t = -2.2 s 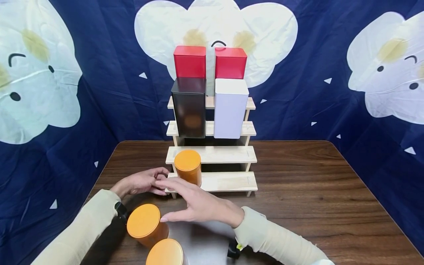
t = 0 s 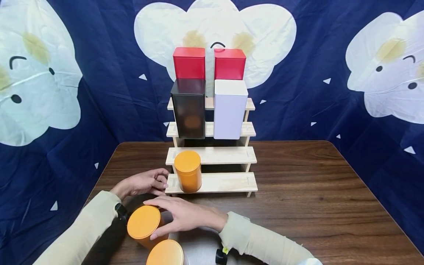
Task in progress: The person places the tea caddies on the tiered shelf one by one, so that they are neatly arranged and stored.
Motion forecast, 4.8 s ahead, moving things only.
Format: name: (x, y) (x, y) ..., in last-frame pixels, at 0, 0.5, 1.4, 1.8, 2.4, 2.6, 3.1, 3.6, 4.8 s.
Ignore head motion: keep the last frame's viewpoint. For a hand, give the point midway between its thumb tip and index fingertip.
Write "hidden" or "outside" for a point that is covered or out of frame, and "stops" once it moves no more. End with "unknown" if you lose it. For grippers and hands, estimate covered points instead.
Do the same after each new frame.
orange cylindrical tea caddy: (147, 226) (148, 226) (152, 223) (159, 219) (171, 218) (175, 218) (182, 215) (193, 203) (212, 180)
right hand: (141, 220) (141, 221) (146, 216) (154, 212) (166, 213) (169, 212) (178, 208) (189, 197) (211, 172)

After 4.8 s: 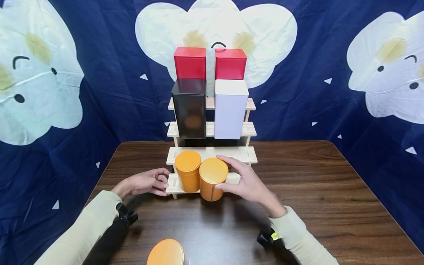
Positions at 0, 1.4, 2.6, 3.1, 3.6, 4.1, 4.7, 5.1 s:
orange cylindrical tea caddy: (213, 179) (218, 170) stops
right hand: (211, 172) (216, 162) (218, 158) (216, 162) (200, 176) (181, 200) (168, 226) (163, 241)

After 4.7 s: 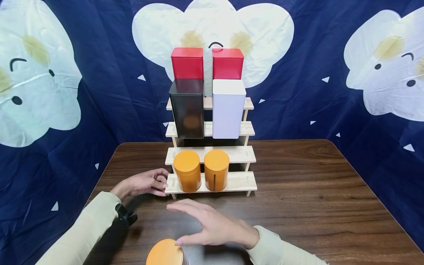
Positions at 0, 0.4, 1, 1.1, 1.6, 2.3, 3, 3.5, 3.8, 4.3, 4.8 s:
orange cylindrical tea caddy: (166, 255) (166, 255) (166, 255) (166, 255) (167, 254) (168, 252) (189, 227) (205, 214) (215, 206) (231, 196) (244, 184)
right hand: (166, 226) (162, 241) (162, 257) (162, 257) unknown

